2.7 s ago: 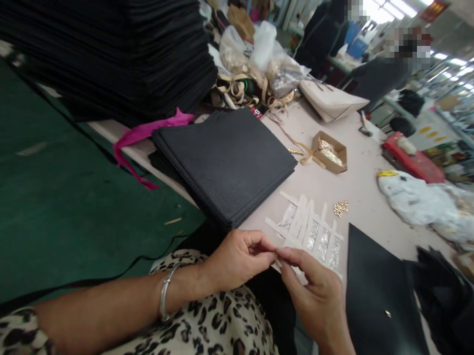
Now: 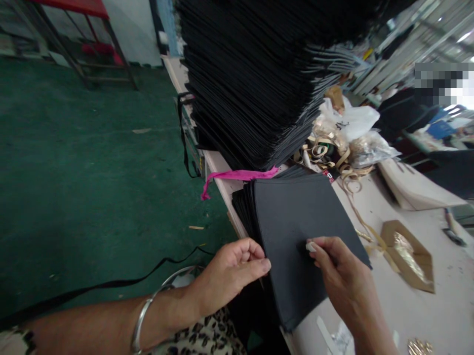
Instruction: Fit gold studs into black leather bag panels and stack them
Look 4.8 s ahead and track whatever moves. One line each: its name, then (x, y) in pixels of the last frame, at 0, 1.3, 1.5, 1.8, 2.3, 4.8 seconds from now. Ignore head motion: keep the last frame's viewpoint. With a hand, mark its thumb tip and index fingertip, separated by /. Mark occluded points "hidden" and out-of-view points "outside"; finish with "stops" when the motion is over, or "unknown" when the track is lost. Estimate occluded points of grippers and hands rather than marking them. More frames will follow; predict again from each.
black leather panel: (305, 242) (286, 257) (287, 255) (286, 252) (286, 256) outside
gold stud: (309, 242) (286, 255) (287, 254) (287, 253) (287, 254) hidden
left hand: (273, 264)/(268, 264) (239, 238)/(245, 250) (242, 232)/(234, 210) (247, 232)/(229, 201) (230, 216)/(234, 212) outside
right hand: (311, 248)/(310, 250) (286, 260)/(284, 253) (286, 261)/(285, 252) (287, 263)/(285, 254) (286, 261)/(286, 253) outside

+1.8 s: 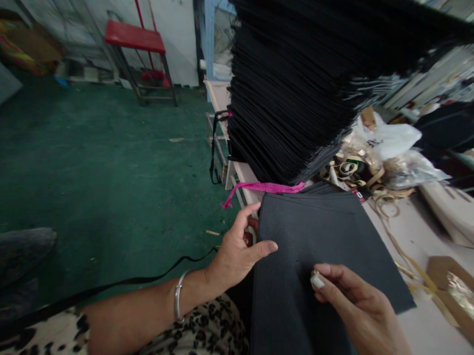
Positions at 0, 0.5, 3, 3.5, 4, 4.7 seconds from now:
black leather panel: (315, 271) (315, 275) outside outside outside outside
left hand: (277, 243)/(258, 210) (261, 225)/(262, 221) outside outside outside outside
right hand: (316, 282)/(312, 273) (316, 280)/(313, 272) outside outside outside outside

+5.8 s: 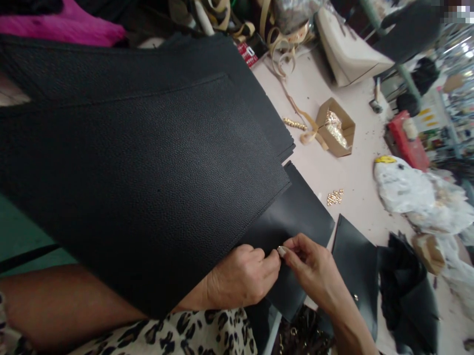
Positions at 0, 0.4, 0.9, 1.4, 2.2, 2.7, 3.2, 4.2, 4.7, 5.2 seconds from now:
black leather panel: (290, 229) (292, 227) (294, 235) (293, 233) (300, 232) (329, 277) (331, 239) stops
black leather panel: (152, 182) (152, 182) (152, 182) (152, 182) (152, 182) (152, 182) (152, 182) (152, 182) (181, 205) (195, 192)
gold stud cap: (279, 248) (279, 247) (278, 251) (281, 250) (279, 249) (303, 267) hidden hidden hidden hidden
gold stud: hidden hidden hidden hidden hidden hidden hidden hidden (181, 193) (166, 193)
left hand: (273, 275)/(280, 263) (272, 276)/(280, 264) (269, 278)/(277, 266) (271, 278)/(276, 268) (271, 276)/(280, 270) (279, 316)/(294, 302) (259, 306)/(287, 273) outside/(267, 333) (25, 243)/(59, 224) (71, 237)/(126, 207)
right hand: (282, 248)/(283, 255) (283, 248)/(286, 251) (285, 257)/(278, 254) (285, 252)/(282, 254) (292, 249)/(291, 246) (368, 299)/(368, 275) (356, 316)/(356, 299) unknown

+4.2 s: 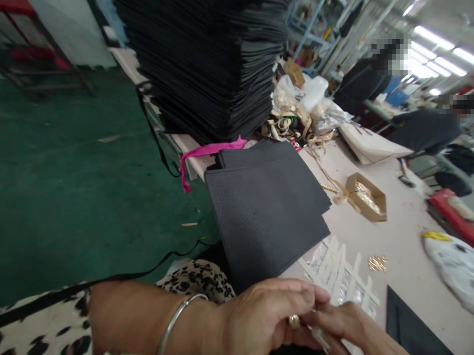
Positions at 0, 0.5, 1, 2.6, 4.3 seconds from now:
black leather panel: (267, 217) (264, 226) (270, 220) (328, 279) hidden
left hand: (319, 304)/(332, 307) (219, 222)/(218, 219) (249, 220)/(258, 215) (302, 311)/(333, 293) unknown

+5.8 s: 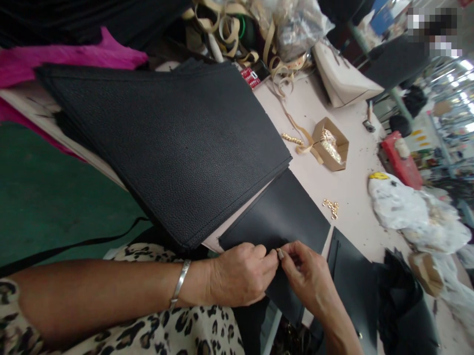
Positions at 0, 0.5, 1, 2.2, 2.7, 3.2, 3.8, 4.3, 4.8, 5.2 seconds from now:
black leather panel: (281, 227) (280, 224) (280, 226) (281, 226) (314, 268) (400, 345) stops
gold stud cap: (278, 251) (276, 246) (279, 253) (283, 250) (328, 291) (366, 336) outside hidden hidden hidden
left hand: (268, 290)/(276, 263) (268, 280)/(273, 265) (268, 280)/(270, 270) (266, 274)/(276, 268) (277, 305)/(296, 293) (269, 239)/(299, 250) (274, 285)/(283, 257) unknown
right hand: (281, 251)/(280, 257) (282, 251)/(278, 243) (284, 257)/(281, 257) (281, 248)/(283, 248) (343, 284)/(339, 264) (373, 328)/(378, 311) (254, 290)/(249, 283) unknown

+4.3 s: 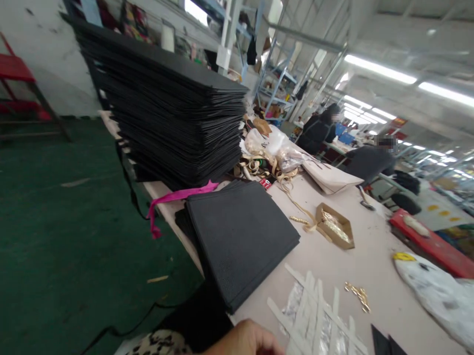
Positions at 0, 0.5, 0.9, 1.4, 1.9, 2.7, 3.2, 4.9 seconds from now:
black leather panel: (241, 237) (241, 237) (241, 237) (241, 237) (241, 237) (239, 249) (229, 259) (300, 347)
gold stud: hidden hidden hidden hidden (250, 268) (242, 256) hidden outside

